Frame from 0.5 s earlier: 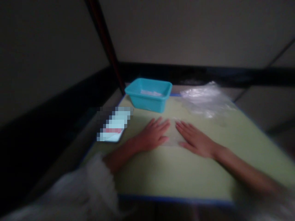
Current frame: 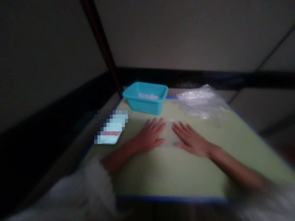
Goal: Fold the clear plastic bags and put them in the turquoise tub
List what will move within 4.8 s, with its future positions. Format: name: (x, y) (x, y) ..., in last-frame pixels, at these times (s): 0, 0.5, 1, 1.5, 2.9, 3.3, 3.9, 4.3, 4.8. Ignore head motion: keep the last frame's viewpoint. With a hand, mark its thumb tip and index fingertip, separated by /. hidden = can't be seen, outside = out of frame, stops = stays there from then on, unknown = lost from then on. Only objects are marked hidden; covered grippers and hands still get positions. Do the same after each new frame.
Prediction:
clear plastic bag: (170, 134) (172, 134) (173, 134) (174, 130) (173, 141) (173, 138) (172, 141) stops
left hand: (165, 142)/(166, 125) (158, 154)/(156, 145) (158, 153)/(156, 146) (159, 146)/(158, 143) (163, 134)/(157, 129) (154, 136)/(152, 120) (150, 125)/(150, 117) (152, 128)/(155, 121) (154, 130)/(156, 124)
right hand: (177, 146)/(173, 128) (192, 151)/(193, 152) (190, 148)/(193, 152) (193, 135)/(190, 137) (185, 128)/(189, 132) (188, 134)/(193, 136) (189, 144)/(180, 131) (191, 155)/(179, 128) (194, 159)/(180, 128)

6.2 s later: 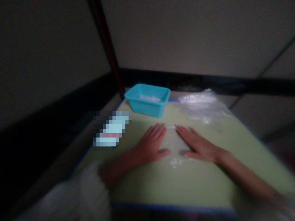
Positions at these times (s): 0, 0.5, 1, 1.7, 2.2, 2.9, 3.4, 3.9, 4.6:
left hand: (171, 153)/(167, 130) (174, 167)/(176, 143) (170, 159)/(173, 138) (164, 123)/(171, 139) (162, 122)/(167, 139) (163, 123)/(167, 139) (162, 134)/(164, 129) (166, 148)/(164, 127) (168, 149)/(167, 130)
right hand: (184, 157)/(177, 130) (183, 164)/(176, 135) (184, 159)/(178, 133) (184, 139)/(181, 145) (186, 144)/(185, 150) (192, 160)/(191, 162) (186, 152)/(180, 129) (188, 154)/(181, 128) (190, 157)/(180, 131)

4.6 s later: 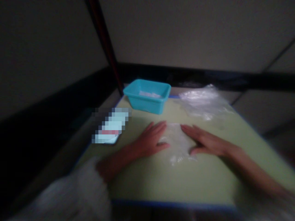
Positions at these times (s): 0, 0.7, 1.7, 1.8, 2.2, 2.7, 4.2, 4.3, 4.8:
left hand: (168, 146)/(168, 127) (168, 147)/(165, 126) (168, 146)/(167, 126) (167, 141)/(168, 125) (166, 138)/(167, 125) (165, 134)/(166, 126) (167, 125)/(173, 132) stops
right hand: (190, 154)/(181, 127) (195, 148)/(186, 123) (192, 156)/(184, 126) (191, 155)/(184, 126) (193, 154)/(185, 125) (192, 152)/(183, 125) (196, 158)/(203, 164) stops

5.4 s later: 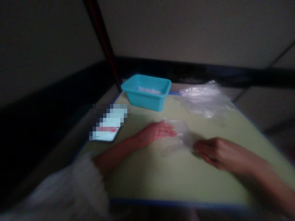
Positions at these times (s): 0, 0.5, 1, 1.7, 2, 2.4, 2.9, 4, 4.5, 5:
clear plastic bag: (176, 136) (175, 137) (174, 131) (175, 128) (174, 128) (175, 133) (177, 134) (176, 133) (179, 143) (179, 143)
left hand: (167, 121)/(174, 130) (166, 121)/(174, 130) (166, 121)/(170, 129) (159, 123)/(160, 127) (159, 123)/(159, 126) (161, 130)/(160, 132) (165, 121)/(166, 123) (162, 125)/(165, 123) (166, 130)/(167, 129) (168, 132)/(172, 131)
right hand: (199, 154)/(200, 159) (195, 149)/(191, 150) (197, 148)/(189, 145) (193, 131)/(196, 133) (191, 127)/(194, 128) (190, 129)/(194, 130) (190, 130)/(193, 131) (192, 128)/(192, 127) (191, 135)/(190, 131) (192, 134)/(192, 131)

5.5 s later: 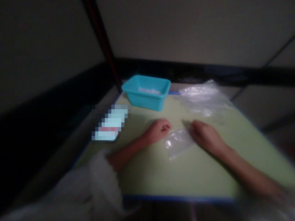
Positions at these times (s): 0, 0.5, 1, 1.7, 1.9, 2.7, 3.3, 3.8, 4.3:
clear plastic bag: (179, 142) (178, 142) (180, 141) (181, 141) (182, 140) (183, 139) (184, 138) (184, 137) (185, 142)
left hand: (166, 131)/(171, 131) (166, 128)/(170, 130) (193, 151)/(186, 130) (184, 156)/(177, 134) (183, 157)/(177, 135) (175, 140)/(179, 141) (180, 149)/(182, 144) (181, 146)/(184, 136) (181, 137)/(192, 144)
right hand: (193, 130)/(192, 131) (182, 139)/(178, 125) (180, 141)/(175, 125) (184, 137)/(180, 123) (187, 135)/(183, 121) (197, 140)/(198, 144) (198, 139)/(195, 138) (198, 133)/(197, 135) (194, 134)/(190, 136)

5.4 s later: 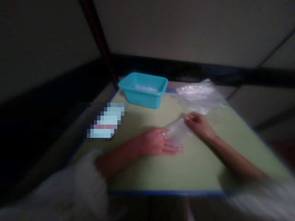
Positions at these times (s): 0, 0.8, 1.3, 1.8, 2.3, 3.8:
left hand: (170, 131)/(178, 143) (156, 121)/(157, 119) (169, 149)/(175, 137) (169, 150)/(177, 138) (170, 154)/(177, 143) (169, 146)/(170, 128)
right hand: (183, 119)/(186, 121) (192, 119)/(192, 117) (188, 132)/(180, 120) (188, 134)/(181, 118) (188, 133)/(180, 119) (186, 146)/(186, 147)

